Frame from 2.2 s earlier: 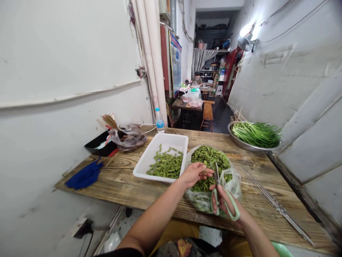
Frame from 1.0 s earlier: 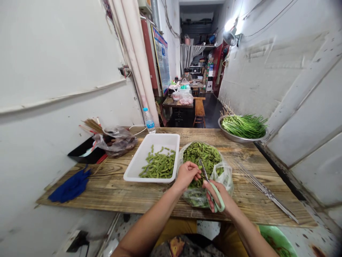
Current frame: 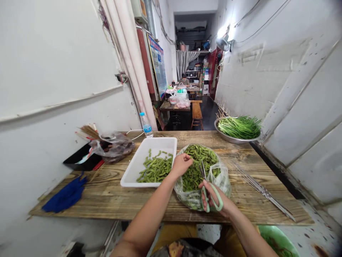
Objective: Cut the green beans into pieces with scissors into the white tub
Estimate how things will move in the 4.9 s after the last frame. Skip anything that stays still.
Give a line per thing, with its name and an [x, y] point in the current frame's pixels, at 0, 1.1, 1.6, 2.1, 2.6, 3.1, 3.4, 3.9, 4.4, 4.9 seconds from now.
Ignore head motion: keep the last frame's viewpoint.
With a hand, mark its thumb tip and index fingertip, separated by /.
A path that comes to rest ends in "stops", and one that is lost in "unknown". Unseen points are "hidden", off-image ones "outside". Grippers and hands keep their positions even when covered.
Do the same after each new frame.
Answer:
handful of green bean pods: [191, 160] [194, 165] [196, 169] hidden hidden hidden hidden hidden hidden hidden
left hand: [194, 160]/[192, 160] [194, 163]/[193, 162] [197, 168]/[198, 170] [171, 157]/[171, 154] [190, 153]/[191, 157] [197, 164]/[197, 163] [198, 168]/[198, 169] [199, 166]/[196, 165] [200, 165]/[195, 168] [198, 165]/[194, 168]

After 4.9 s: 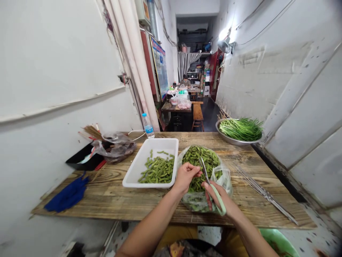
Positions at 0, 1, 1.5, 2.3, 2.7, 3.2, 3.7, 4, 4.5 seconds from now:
handful of green bean pods: hidden hidden [193, 161] [198, 172] [194, 171] [198, 173] [197, 171] [198, 173] [190, 168]
left hand: [199, 167]/[196, 170] [183, 159]/[186, 158] [193, 162]/[195, 162] [199, 174]/[199, 174] [199, 171]/[195, 170] [201, 171]/[196, 169] [200, 169]/[197, 168] [202, 172]/[198, 171] [189, 166]/[188, 166]

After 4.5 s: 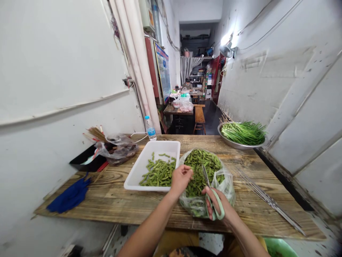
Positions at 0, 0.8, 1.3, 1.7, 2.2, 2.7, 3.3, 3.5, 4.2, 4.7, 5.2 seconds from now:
handful of green bean pods: hidden hidden [198, 165] [203, 172] [200, 172] [201, 176] [200, 175] [199, 175] hidden hidden hidden
handful of green bean pods: hidden hidden hidden hidden hidden hidden hidden hidden hidden [195, 164] [197, 173]
left hand: [190, 169]/[189, 169] [192, 158]/[192, 158] [198, 168]/[199, 167] [203, 172]/[204, 174] [201, 172]/[203, 173] [203, 175]/[204, 177] [202, 174]/[204, 174] [202, 175]/[202, 180] [174, 162]/[173, 157] [195, 166]/[198, 165] [199, 171]/[198, 169]
right hand: [205, 186]/[204, 194] [210, 189]/[206, 195] [212, 187]/[208, 193] [208, 188]/[208, 195] [206, 189]/[207, 195] [203, 191]/[207, 197] [207, 190]/[208, 198] [205, 192]/[205, 196] [208, 189]/[207, 196] [209, 190]/[210, 198] [207, 186]/[209, 194]

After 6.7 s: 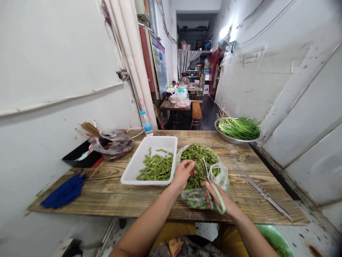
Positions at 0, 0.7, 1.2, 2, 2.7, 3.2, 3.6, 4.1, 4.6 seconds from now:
handful of green bean pods: [193, 166] [196, 174] [195, 173] hidden hidden hidden hidden hidden hidden
handful of green bean pods: hidden hidden hidden [192, 159] [196, 169] [194, 168] [194, 172] stops
left hand: [197, 162]/[195, 163] [200, 172]/[197, 178] [199, 171]/[197, 179] [192, 162]/[193, 165] [198, 169]/[198, 169] [197, 165]/[196, 166] [197, 171]/[199, 171] [197, 169]/[193, 169] [197, 170]/[194, 170]
right hand: [203, 182]/[204, 188] [202, 187]/[202, 193] [201, 186]/[201, 194] [211, 181]/[206, 188] [201, 183]/[204, 189] [204, 183]/[203, 188] [200, 186]/[201, 190] [200, 187]/[201, 191] [200, 186]/[202, 193]

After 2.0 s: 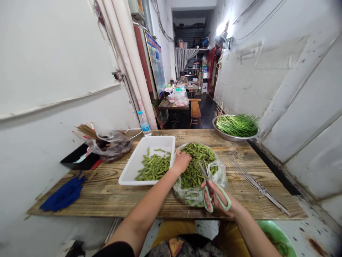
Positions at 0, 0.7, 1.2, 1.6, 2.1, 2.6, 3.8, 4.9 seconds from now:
scissors with pale green handles: [211, 187] [208, 184] [207, 185] [205, 186] [205, 186] [204, 186] [209, 185] [207, 184]
handful of green bean pods: [190, 158] [193, 167] [192, 166] [191, 170] [190, 170] [189, 170] hidden hidden
left hand: [190, 160]/[192, 164] [195, 167]/[196, 168] [194, 164]/[194, 164] [195, 170]/[197, 169] [193, 168]/[191, 167] [194, 168]/[191, 169] unknown
right hand: [208, 179]/[204, 187] [198, 181]/[202, 187] [201, 181]/[201, 186] [197, 185]/[199, 188] [197, 186]/[199, 190] [197, 184]/[199, 191] [205, 180]/[201, 183] [198, 183]/[201, 189]

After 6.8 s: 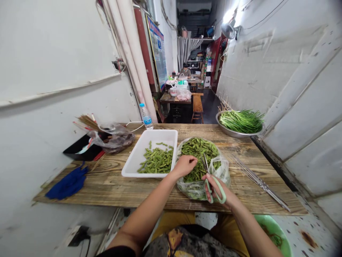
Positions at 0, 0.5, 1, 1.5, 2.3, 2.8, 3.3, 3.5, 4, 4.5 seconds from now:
handful of green bean pods: hidden hidden hidden hidden hidden [197, 156] [197, 161] [196, 162] [195, 159] [202, 166]
left hand: [197, 161]/[199, 162] [199, 163]/[198, 167] [202, 163]/[198, 161] [199, 158]/[194, 161] [178, 150]/[179, 148] [199, 154]/[199, 155] [201, 158]/[197, 161] [200, 163]/[198, 163] [198, 157]/[194, 158] [202, 161]/[193, 165]
right hand: [206, 174]/[204, 180] [202, 179]/[207, 186] [209, 172]/[205, 176] [202, 173]/[200, 178] [209, 170]/[203, 175] [208, 173]/[206, 179] [201, 176]/[204, 183] [200, 179]/[205, 185] [206, 173]/[202, 180] [207, 172]/[203, 178]

